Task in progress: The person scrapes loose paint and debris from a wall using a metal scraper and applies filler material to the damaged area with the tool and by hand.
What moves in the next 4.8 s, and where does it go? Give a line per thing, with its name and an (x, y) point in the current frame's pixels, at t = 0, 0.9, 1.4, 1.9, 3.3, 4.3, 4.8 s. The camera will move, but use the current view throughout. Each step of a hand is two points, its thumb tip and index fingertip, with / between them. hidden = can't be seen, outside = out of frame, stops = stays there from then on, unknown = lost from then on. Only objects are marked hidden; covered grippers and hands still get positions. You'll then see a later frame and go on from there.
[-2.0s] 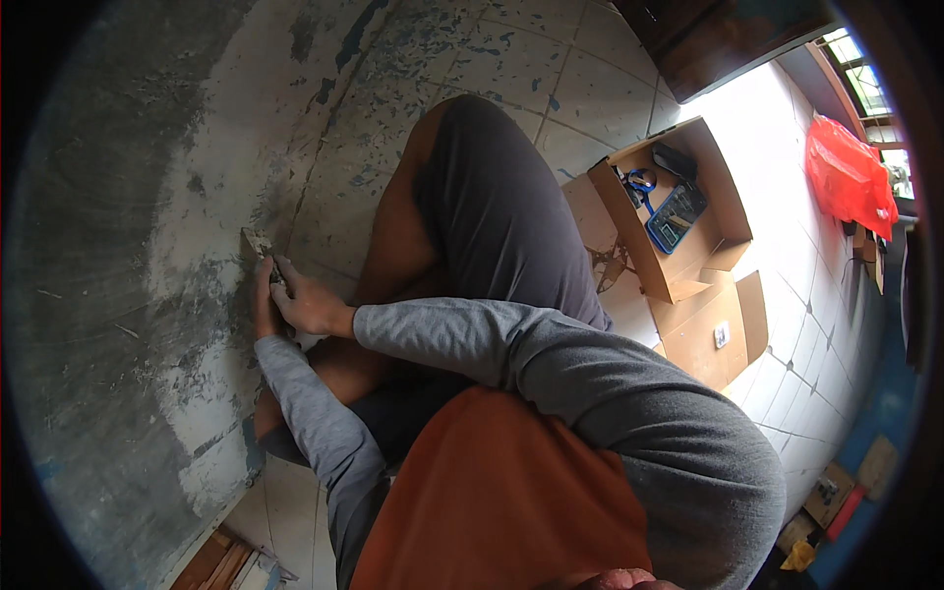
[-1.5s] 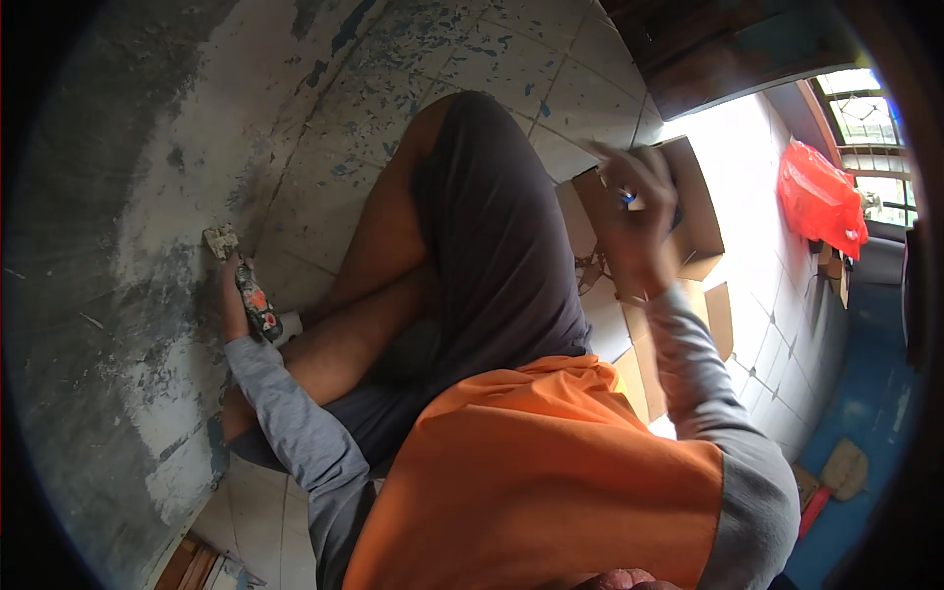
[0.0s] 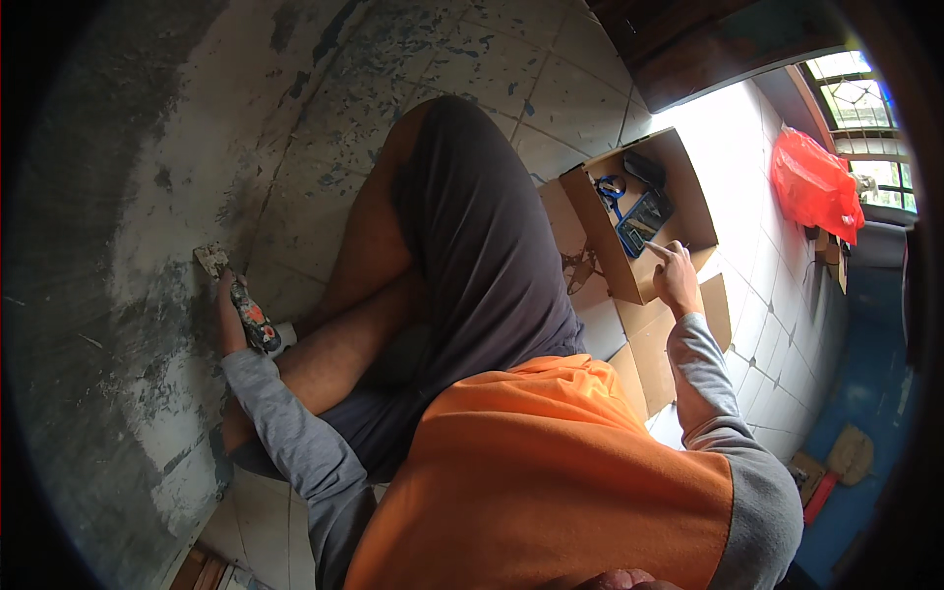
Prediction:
right hand: (663, 269)/(649, 243) (663, 268)/(652, 239) (662, 268)/(650, 239) (665, 268)/(653, 239) (663, 265)/(646, 242) (676, 244)/(674, 214) unknown

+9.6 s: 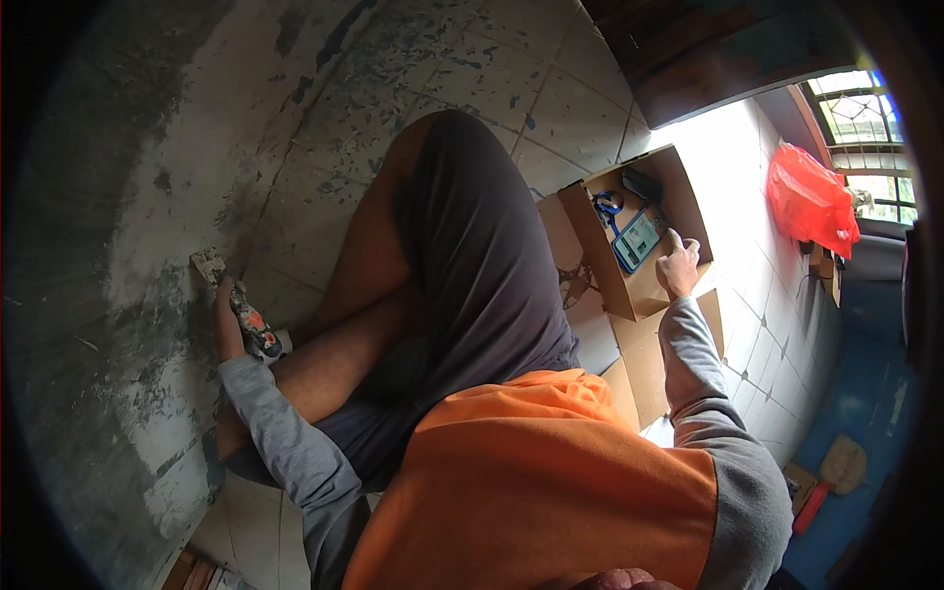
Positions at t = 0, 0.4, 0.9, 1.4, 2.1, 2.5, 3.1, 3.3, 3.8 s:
right hand: (670, 261)/(673, 231) (673, 259)/(674, 231) (682, 219)/(684, 203) (653, 252)/(648, 231) (662, 255)/(658, 231) (654, 263)/(650, 236) (667, 253)/(672, 226) (667, 246)/(672, 221) (661, 228)/(660, 219)

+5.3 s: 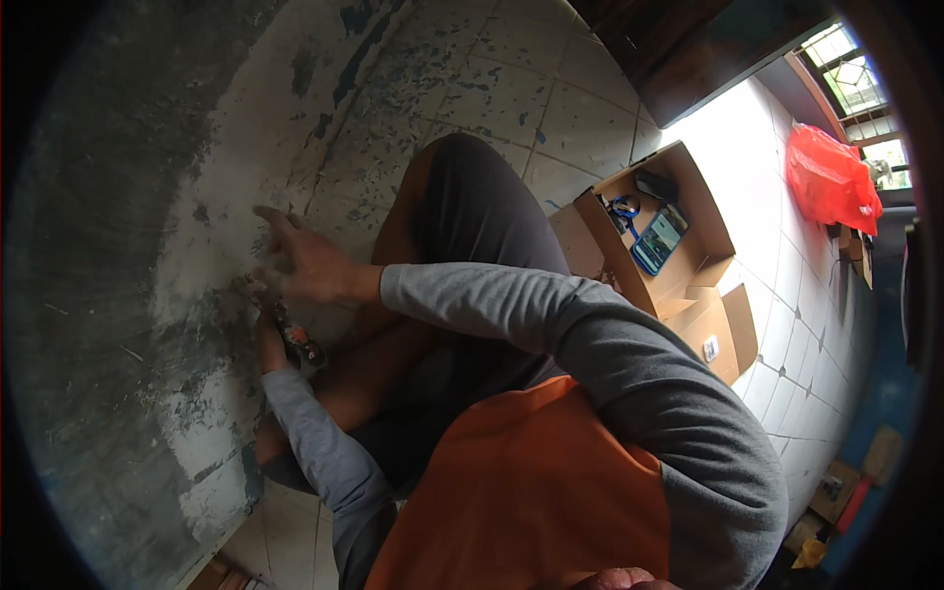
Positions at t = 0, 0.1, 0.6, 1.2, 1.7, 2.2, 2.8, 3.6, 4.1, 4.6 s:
putty knife with orange and black handle: (282, 320) (287, 309) (287, 312) (307, 296) (304, 290) (312, 289) (299, 290) (290, 303) (309, 296) (306, 281)
wide flat scraper blade: hidden hidden hidden hidden hidden hidden (268, 308) (269, 361) (272, 343) (270, 339)
left hand: (266, 291)/(280, 297) (269, 290)/(283, 295) (267, 301)/(283, 296) (290, 277)/(308, 288) (287, 272)/(307, 282) (301, 271)/(320, 277) (261, 303)/(267, 291) (253, 349)/(248, 348) (280, 344)/(274, 339) (270, 338)/(268, 331)
right hand: (274, 273)/(275, 216) (297, 280)/(296, 243) (299, 279)/(303, 275) outside outside (322, 315)/(316, 289) (300, 296)/(310, 300) (311, 296)/(287, 287) (332, 292)/(312, 283) (333, 277)/(306, 268)

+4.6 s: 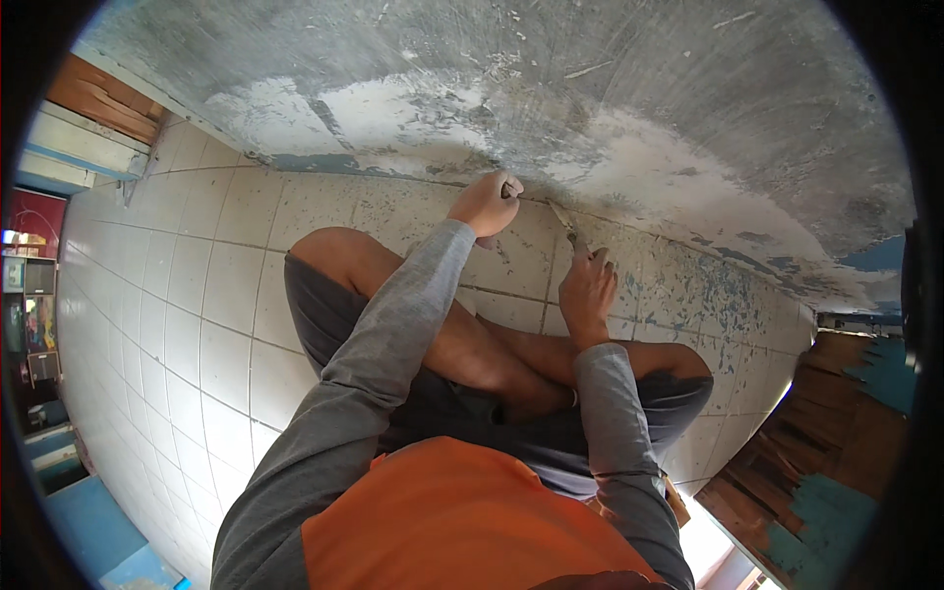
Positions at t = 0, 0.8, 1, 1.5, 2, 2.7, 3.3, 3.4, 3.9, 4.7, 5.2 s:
putty knife with orange and black handle: (572, 237) (555, 236) (551, 236) hidden hidden (548, 239) (547, 233) (541, 234) (543, 237) (549, 231) (546, 225)
wide flat scraper blade: (506, 198) (471, 174) (462, 168) (446, 171) (457, 170) (476, 168) (471, 180) (476, 184) (477, 185) (449, 176) (448, 181)
left hand: (511, 201)/(512, 192) (454, 138)/(443, 127) (476, 140)/(469, 135) (465, 136)/(462, 134) (468, 140)/(462, 131) (489, 145)/(487, 147) (488, 144)/(486, 148) (487, 143)/(485, 147) (486, 144)/(485, 145) (457, 136)/(459, 135) (458, 132)/(454, 134)
right hand: (582, 269)/(587, 238) (542, 254)/(544, 252) (544, 256)/(545, 253) (538, 237)/(543, 230) (548, 240)/(555, 231) (547, 248)/(560, 254) (542, 246)/(554, 243) (540, 246)/(551, 249) (542, 248)/(554, 250) (551, 247)/(554, 254) (532, 242)/(534, 239)

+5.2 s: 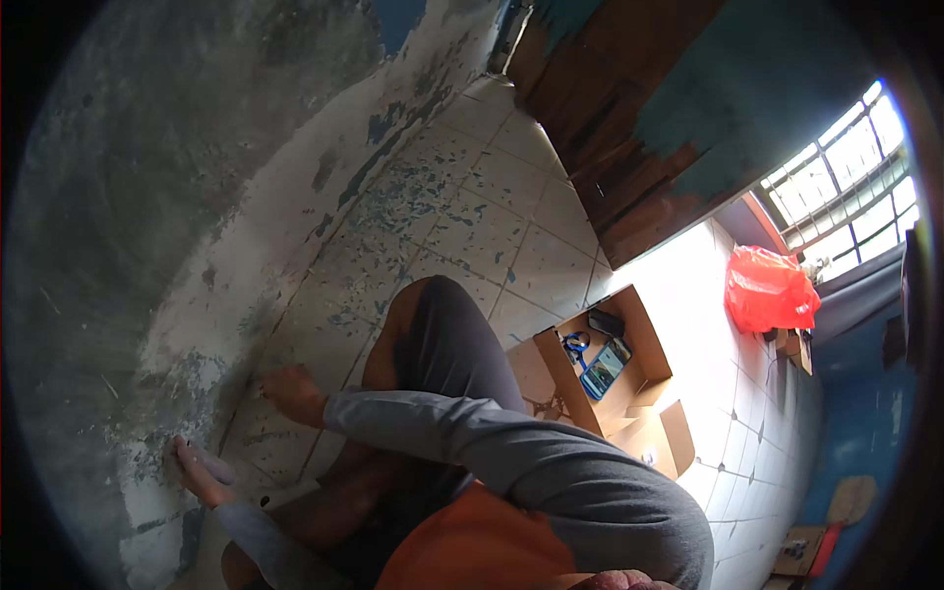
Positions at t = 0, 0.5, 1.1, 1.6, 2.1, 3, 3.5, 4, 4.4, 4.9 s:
putty knife with orange and black handle: (263, 386) (264, 387) (267, 388) (267, 389) (261, 383) (253, 410) (245, 400) (256, 353) (236, 404) (235, 405)
wide flat scraper blade: (208, 463) (216, 448) (210, 460) (211, 458) (213, 449) (171, 445) (177, 413) (159, 384) (142, 402) (141, 395)
left hand: (170, 445)/(174, 442) (190, 445)/(182, 437) (179, 437)/(181, 438) (179, 434)/(182, 435) (184, 430)/(190, 432) (171, 466)/(173, 468) (193, 425)/(196, 436) (163, 395)/(155, 385) (145, 405)/(149, 410) (131, 382)/(129, 395)
right hand: (274, 405)/(273, 401) (281, 404)/(273, 392) (279, 395)/(286, 385) (278, 396)/(284, 385) (267, 387)/(279, 367) (275, 410)/(269, 392) (270, 407)/(263, 388) (278, 377)/(277, 350) (264, 419)/(256, 396) (260, 423)/(246, 395)

